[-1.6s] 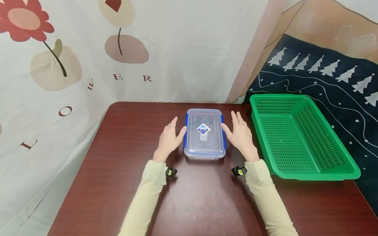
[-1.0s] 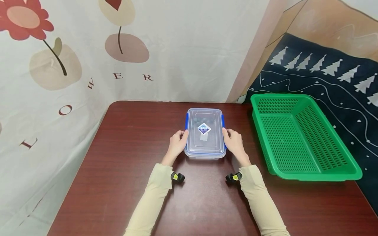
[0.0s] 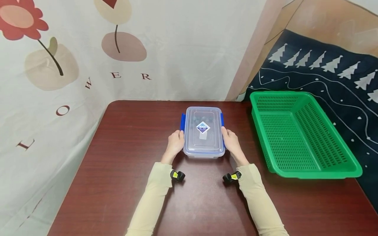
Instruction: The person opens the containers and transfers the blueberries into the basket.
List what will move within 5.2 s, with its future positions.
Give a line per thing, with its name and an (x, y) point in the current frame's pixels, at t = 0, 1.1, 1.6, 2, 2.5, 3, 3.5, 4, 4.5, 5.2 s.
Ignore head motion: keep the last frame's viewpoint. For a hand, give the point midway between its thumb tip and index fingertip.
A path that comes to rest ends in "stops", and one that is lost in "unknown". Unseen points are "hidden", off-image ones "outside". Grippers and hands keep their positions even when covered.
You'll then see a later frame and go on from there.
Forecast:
clear plastic lid with diamond label: (204, 130) (204, 131) (204, 131) (204, 129) (190, 124) (160, 127) (148, 137) (148, 141) stops
left hand: (177, 133) (177, 134) (182, 132) (181, 130) (166, 125) (136, 129) (123, 138) (124, 141) (126, 143) (127, 142)
right hand: (218, 131) (222, 132) (218, 131) (218, 129) (205, 124) (175, 129) (159, 142) (157, 150) (157, 151) (158, 146)

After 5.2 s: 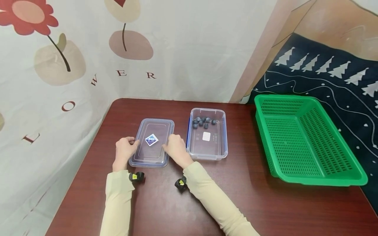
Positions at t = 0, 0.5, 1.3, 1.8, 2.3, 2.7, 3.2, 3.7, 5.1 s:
blueberry: (206, 126) (206, 126) (206, 126) (206, 126) (206, 126) (206, 126) (206, 125) (205, 122) (251, 95)
left hand: (130, 139) (141, 127) (173, 126) (183, 129) (184, 130) (185, 128) stops
right hand: (161, 144) (176, 121) (195, 113) (197, 118) (199, 122) (200, 125) (199, 126) (199, 123) (246, 94)

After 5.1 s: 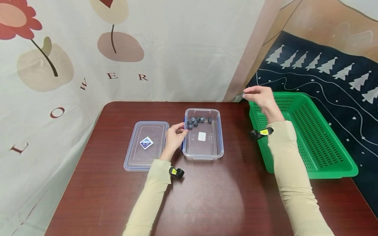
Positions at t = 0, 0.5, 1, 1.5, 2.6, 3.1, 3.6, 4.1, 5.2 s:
blueberry: (244, 94) (265, 98) (269, 107) (266, 114) (259, 115) stops
right hand: (239, 93) (259, 97) (262, 105) (260, 112) (251, 90) (228, 89) (205, 100) (193, 109) (190, 122)

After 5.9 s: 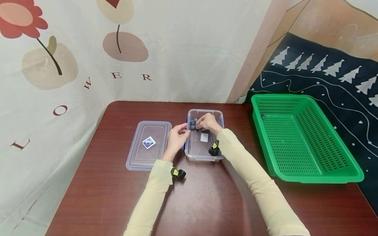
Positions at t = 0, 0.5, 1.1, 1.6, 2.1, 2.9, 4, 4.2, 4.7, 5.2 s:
blueberry: (198, 126) (198, 125) (203, 115) (216, 105) (236, 100) (267, 100) (275, 115) stops
right hand: (192, 127) (192, 125) (197, 115) (211, 104) (231, 98) (261, 98) (269, 111) (269, 112) (269, 105) (261, 93)

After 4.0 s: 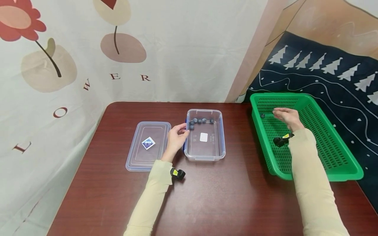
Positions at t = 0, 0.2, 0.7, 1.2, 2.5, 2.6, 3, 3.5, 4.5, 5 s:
right hand: (268, 110) (268, 111) (268, 104) (259, 92) (204, 98) (200, 101) (189, 110) (186, 118) (187, 128) (186, 130)

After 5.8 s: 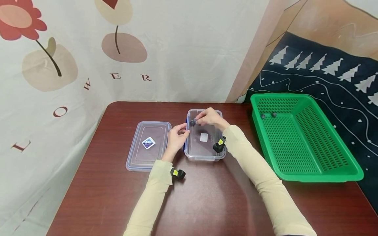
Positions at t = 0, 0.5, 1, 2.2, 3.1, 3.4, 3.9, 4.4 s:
blueberry: (197, 121) (209, 110) (233, 99) (267, 113) hidden hidden hidden hidden
right hand: (191, 121) (203, 109) (227, 97) (261, 111) (259, 100) (251, 93) (229, 91) (208, 98)

